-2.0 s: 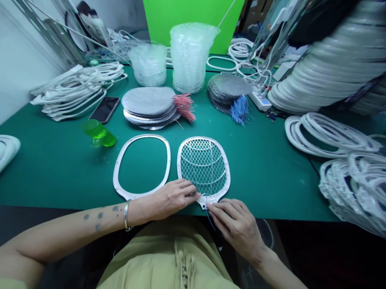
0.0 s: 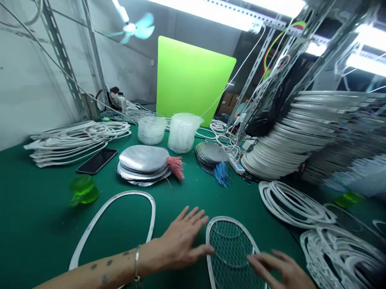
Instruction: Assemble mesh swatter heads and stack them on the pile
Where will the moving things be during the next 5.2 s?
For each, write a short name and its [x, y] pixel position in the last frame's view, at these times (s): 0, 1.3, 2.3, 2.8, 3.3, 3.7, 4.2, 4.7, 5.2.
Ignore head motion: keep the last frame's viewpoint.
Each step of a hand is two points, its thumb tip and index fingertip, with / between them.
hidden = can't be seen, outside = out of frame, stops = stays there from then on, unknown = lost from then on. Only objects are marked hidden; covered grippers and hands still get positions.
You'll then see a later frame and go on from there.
white swatter frame half with fitted mesh: [234, 257] [239, 263] stops
white open swatter frame half: [115, 239] [115, 239] [152, 244] [151, 240] [152, 235] stops
wire mesh with blue lead: hidden [217, 152] [169, 233] [163, 231] [162, 229] [161, 232] [161, 228] [158, 231] [158, 230]
left hand: [213, 252]/[213, 218] [212, 157]/[207, 154] [131, 241]/[136, 220] [126, 230]/[131, 224] [154, 243]/[161, 221] [155, 240]/[161, 219] [150, 240]/[157, 217] outside outside
right hand: [248, 241]/[243, 239] [229, 174]/[222, 169] [173, 262]/[185, 247] [155, 258]/[173, 246] [157, 255]/[167, 251] [158, 275]/[161, 268] [153, 264]/[151, 232] [152, 275]/[151, 233] [151, 283]/[152, 232]

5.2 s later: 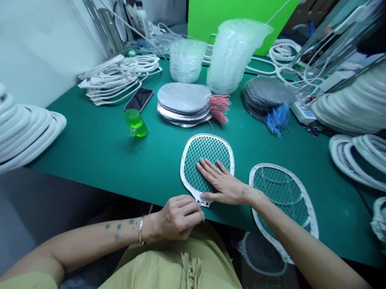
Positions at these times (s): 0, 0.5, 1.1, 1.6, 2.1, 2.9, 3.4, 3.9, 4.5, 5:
clear ribbed plastic spacer: hidden hidden hidden hidden hidden hidden hidden [173, 18] [215, 168] [215, 165]
left hand: [198, 217]/[205, 222] [196, 214]/[204, 218] [201, 220]/[209, 222] [206, 225]/[209, 229] [209, 237]/[209, 234] [203, 179]/[207, 163] [208, 143]/[219, 135] unknown

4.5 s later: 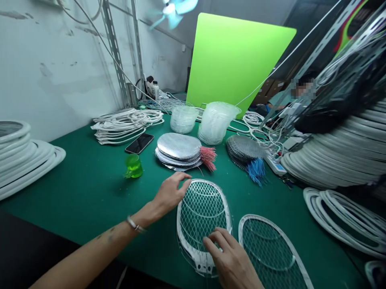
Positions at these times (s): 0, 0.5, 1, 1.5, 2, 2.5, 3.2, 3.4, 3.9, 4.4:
clear ribbed plastic spacer: [204, 218] [204, 216] [203, 217] [202, 221] [203, 218] [203, 212] [203, 213] [203, 213] [202, 211] [204, 215]
left hand: [189, 181]/[191, 180] [201, 177]/[201, 179] [201, 178]/[201, 179] [199, 179]/[202, 179] [202, 178]/[202, 178] [195, 254]/[195, 254] [189, 247]/[197, 254] [190, 249]/[197, 255] [187, 258]/[201, 258] [190, 161]/[192, 158]
right hand: [223, 248]/[205, 247] [223, 239]/[205, 235] [213, 238]/[204, 239] [206, 181]/[212, 182] [207, 182]/[214, 183] [215, 286]/[204, 275] [213, 283]/[204, 274] [214, 284]/[203, 275] [214, 276]/[203, 256] [216, 258]/[209, 254]

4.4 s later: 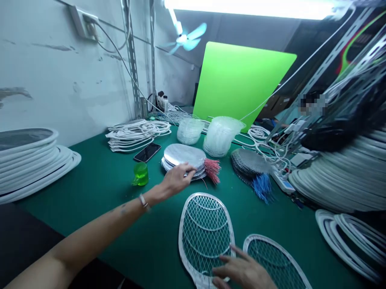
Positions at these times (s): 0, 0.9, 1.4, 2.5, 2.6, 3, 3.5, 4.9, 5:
fine silver mesh with red lead: hidden [184, 154] [188, 147] [208, 240] [208, 238] [210, 232] [207, 228] stops
left hand: [195, 172]/[197, 169] [192, 158]/[189, 152] [186, 148]/[193, 144] [192, 223]/[205, 218] [206, 219]/[212, 208] [219, 222]/[214, 202] [217, 224]/[214, 203] outside outside
right hand: [218, 277]/[211, 271] [203, 156]/[207, 156] [221, 132]/[209, 151] [215, 246]/[215, 247] [214, 247]/[215, 249] [213, 247]/[213, 246] [230, 268]/[229, 284] [202, 280]/[199, 225] [201, 280]/[199, 225]

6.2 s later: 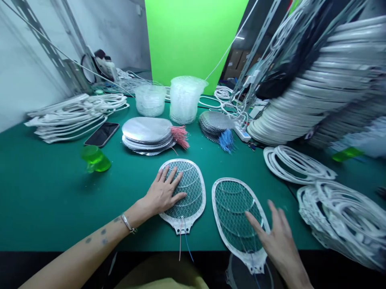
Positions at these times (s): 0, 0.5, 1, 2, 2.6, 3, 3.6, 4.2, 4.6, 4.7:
white swatter frame half with fitted mesh: [239, 218] [244, 213] [201, 211] [182, 190] stops
left hand: [187, 194]/[184, 172] [190, 192]/[185, 172] [172, 185]/[179, 184] [159, 180]/[159, 182] [158, 181]/[156, 185] [157, 180]/[157, 184] [157, 178]/[158, 181] [158, 177]/[157, 183] stops
right hand: [242, 212]/[257, 199] [264, 214]/[274, 199] unknown

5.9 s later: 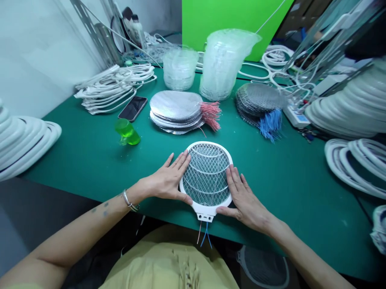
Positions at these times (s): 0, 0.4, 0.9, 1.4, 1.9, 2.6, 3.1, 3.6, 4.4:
white swatter frame half with fitted mesh: [207, 175] [206, 179] [205, 184] stops
white open swatter frame half: [207, 177] [206, 180] [206, 186] [206, 189] stops
small green bottle: [127, 132] [127, 132] [127, 132] [147, 155] [180, 192] [177, 165] [209, 132] [236, 144] [229, 216]
left hand: [192, 203]/[193, 156] [190, 206]/[193, 160] [207, 164]/[205, 148] [155, 126]/[141, 112] [189, 203]/[185, 167] [189, 176]/[186, 154] [216, 143]/[214, 122] [245, 154]/[242, 129] [235, 243]/[246, 213]
right hand: [216, 207]/[228, 170] [216, 210]/[227, 176] [213, 212]/[225, 176] [211, 215]/[226, 176] [209, 215]/[225, 175] [209, 216]/[225, 176] [209, 220]/[226, 176] [211, 214]/[225, 176] [231, 197]/[222, 178]

